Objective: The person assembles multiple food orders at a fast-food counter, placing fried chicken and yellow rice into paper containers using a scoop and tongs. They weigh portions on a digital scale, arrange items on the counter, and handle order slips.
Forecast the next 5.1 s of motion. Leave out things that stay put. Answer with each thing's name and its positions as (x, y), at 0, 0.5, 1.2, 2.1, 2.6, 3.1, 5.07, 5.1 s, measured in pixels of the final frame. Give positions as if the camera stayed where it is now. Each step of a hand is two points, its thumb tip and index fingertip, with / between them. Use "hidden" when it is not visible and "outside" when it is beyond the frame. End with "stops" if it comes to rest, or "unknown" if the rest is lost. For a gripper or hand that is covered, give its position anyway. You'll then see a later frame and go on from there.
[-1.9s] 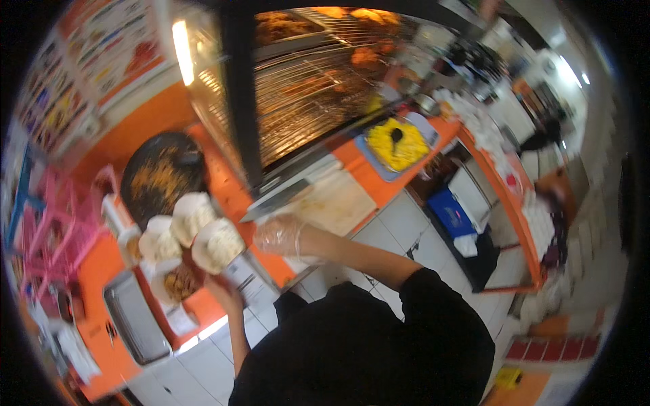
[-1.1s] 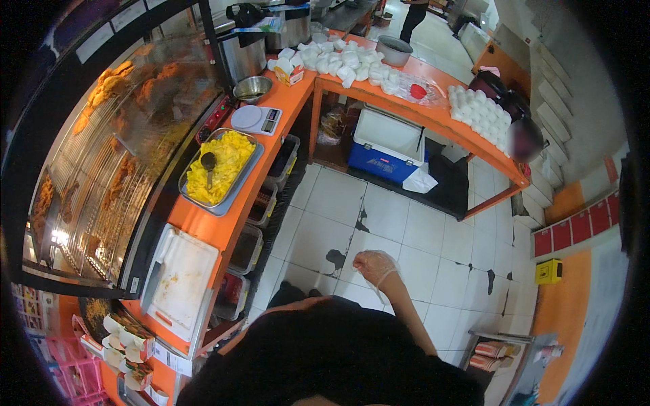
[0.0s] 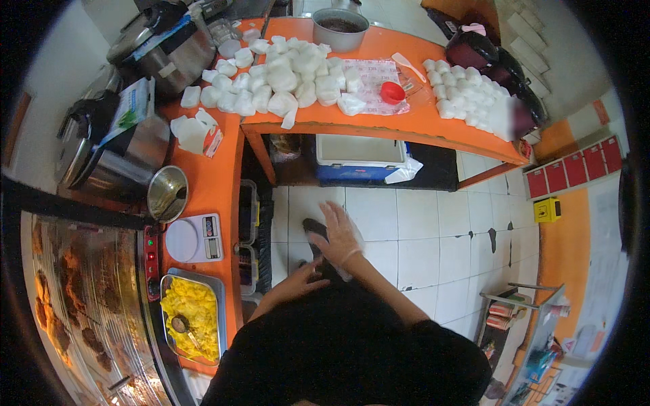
white digital kitchen scale: (193, 240) (193, 240) (193, 240) (194, 238) (208, 238) (197, 270) outside outside
left hand: (327, 280)/(325, 260) (247, 216)/(214, 215) (234, 297)/(226, 338) (295, 354)/(285, 358) (258, 317)/(250, 315) (224, 302)/(209, 306) outside outside
right hand: (314, 235)/(324, 204) (189, 211)/(173, 166) (245, 306)/(206, 296) (194, 248)/(174, 219) (202, 250)/(177, 220) (175, 261)/(174, 258) outside outside

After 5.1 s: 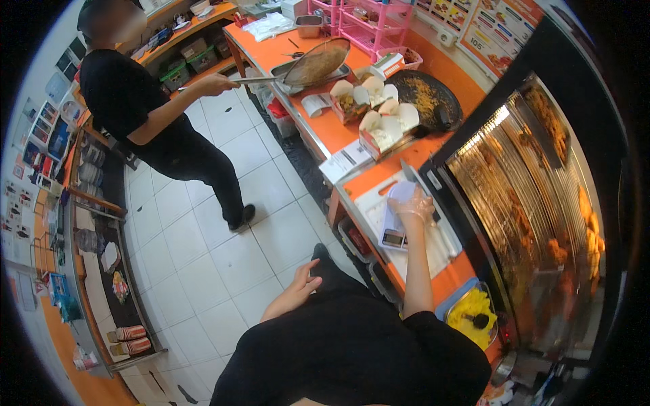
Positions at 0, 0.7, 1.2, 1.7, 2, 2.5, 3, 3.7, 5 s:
white digital kitchen scale: (400, 214) (396, 193) (399, 191) (399, 207) stops
paper box of brown rice and chicken: (347, 101) (347, 101) (347, 101) (350, 101) (333, 84) (415, 177) stops
white-handled kitchen knife: (422, 189) (422, 189) (422, 189) (422, 189) (422, 189) (422, 189) hidden hidden (432, 219)
handful of fried chicken bites: hidden hidden hidden hidden hidden hidden hidden (327, 76) (424, 239)
left hand: (320, 278)/(318, 259) (321, 157)/(322, 155) (312, 118)/(313, 119) (337, 93)/(330, 95) (314, 72)/(307, 81) (400, 164)/(392, 164) (362, 112)/(367, 112) (263, 83)/(268, 85) (392, 174)/(399, 157)
right hand: (389, 202)/(423, 181) (394, 176)/(419, 158) (391, 187)/(409, 180) (386, 232)/(397, 233) (382, 241)/(399, 233) (383, 239)/(400, 230) (345, 168)/(349, 167) (323, 87)/(328, 77) (438, 247)/(451, 233)

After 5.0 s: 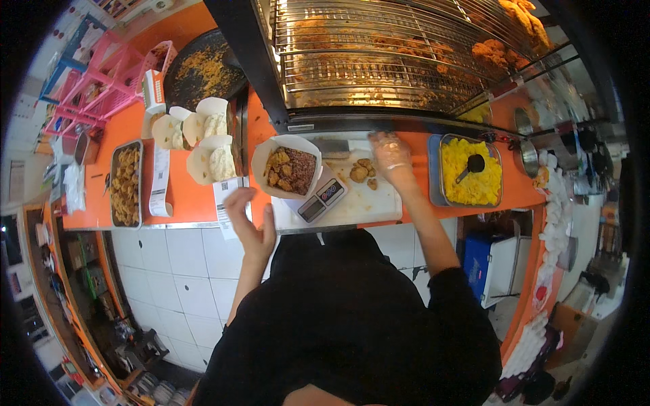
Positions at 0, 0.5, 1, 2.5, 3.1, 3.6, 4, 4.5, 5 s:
white-handled kitchen knife: (343, 145) (355, 151) (360, 175) (355, 157) (360, 166) (370, 134) stops
handful of fried chicken bites: (363, 173) (363, 173) (363, 173) (363, 173) (363, 173) (363, 173) (363, 173) (360, 171) (299, 146)
left hand: (269, 203)/(253, 188) (340, 189)/(341, 178) (404, 187)/(405, 180) (414, 190)/(418, 178) (409, 181)/(409, 172) (357, 223)/(359, 212) (334, 222)/(336, 213) (327, 222)/(329, 215) (267, 173)/(262, 169)
right hand: (375, 157)/(371, 133) (404, 174)/(387, 155) (386, 216)/(387, 209) (398, 213)/(401, 209) (401, 202)/(404, 198) (404, 147)/(392, 135) (393, 148)/(382, 131) (353, 183)/(350, 171) (293, 144)/(297, 136)

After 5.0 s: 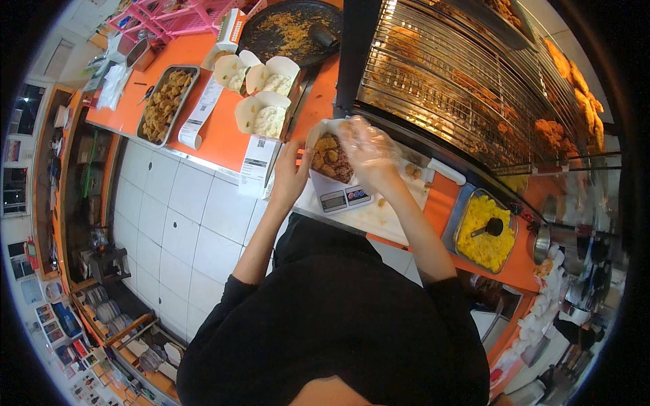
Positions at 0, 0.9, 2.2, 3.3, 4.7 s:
paper box of brown rice and chicken: (332, 154) (331, 154) (336, 154) (340, 149) (211, 139)
black measuring scoop: (494, 226) (493, 225) (479, 246) (493, 242) (215, 125)
handful of fried chicken bites: (350, 137) (335, 149) (336, 147) (335, 142) (213, 131)
left hand: (311, 148)/(306, 143) (312, 190)/(312, 139) (333, 184)/(327, 124) (341, 177)/(319, 124) (224, 164)/(201, 119)
right hand: (348, 133)/(353, 128) (484, 224)/(496, 225) (467, 249)/(483, 245) (498, 245)/(499, 236) (222, 135)/(223, 114)

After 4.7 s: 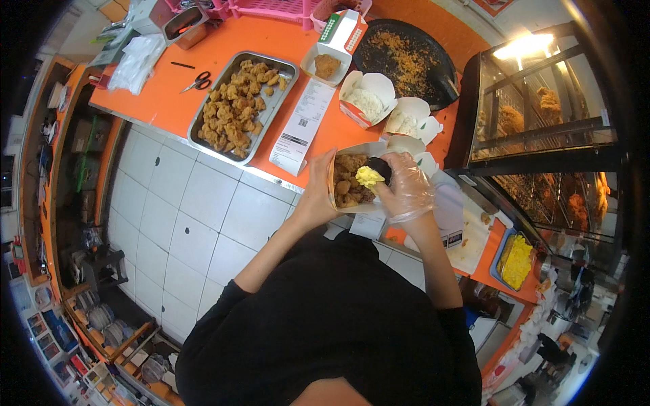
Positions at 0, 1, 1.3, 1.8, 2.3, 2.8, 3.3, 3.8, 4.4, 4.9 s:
paper box of brown rice and chicken: (355, 180) (345, 148) (338, 144) stops
paper box of white rice: (367, 98) (367, 98) (367, 98) (355, 79) (318, 196) (314, 197) (428, 228) (454, 203) (465, 207) (465, 207)
black measuring scoop: (377, 171) (431, 182) (458, 221) (457, 220) (338, 194) (324, 198) (508, 228) (530, 254) stops
handful of fried chicken bites: (350, 167) (338, 141) stops
portion of yellow scrambled egg: (368, 177) (440, 184) (466, 222) (463, 222) (332, 208) (311, 211) (422, 235) (452, 208) stops
left hand: (362, 209)/(334, 149) (340, 177)/(319, 124) (329, 100)/(306, 72) (331, 64)/(327, 61) (301, 164)/(306, 165) (283, 168)/(297, 163) (412, 199)/(410, 201) (441, 187)/(435, 183) (443, 203)/(441, 180) (441, 204)/(443, 186)
right hand: (381, 183)/(386, 159) (433, 183)/(434, 177) (463, 219)/(460, 220) (459, 220)/(459, 213) (363, 198)/(332, 169) (383, 201)/(329, 183) (501, 244)/(507, 232) (474, 242)/(482, 233) (444, 254)/(446, 240) (446, 252)/(450, 238)

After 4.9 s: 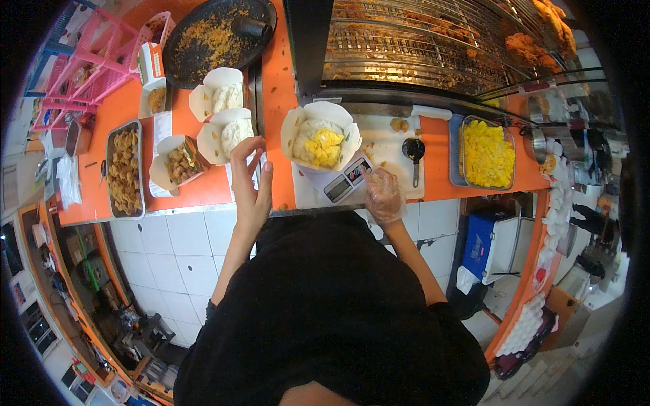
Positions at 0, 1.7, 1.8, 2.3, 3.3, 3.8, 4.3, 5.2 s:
white-handled kitchen knife: (401, 111) (401, 111) (401, 111) (398, 110) (378, 144) (377, 139) (386, 149) (382, 144)
small bunch of fried chicken pieces: (399, 125) (395, 130) (393, 131) (390, 145) stops
left hand: (266, 161)/(257, 141) (291, 243)/(289, 237) (292, 243)/(289, 237) (299, 234)/(299, 231) (439, 151)/(441, 147) (434, 156)/(436, 151) (439, 174)/(441, 169) (430, 165)/(432, 162)
right hand: (370, 188)/(364, 170) (383, 133)/(399, 123) (381, 133)/(397, 123) (414, 122)/(418, 107) (407, 183)/(408, 183) (407, 179)/(404, 170) (408, 193)/(408, 192) (403, 188)/(403, 177)

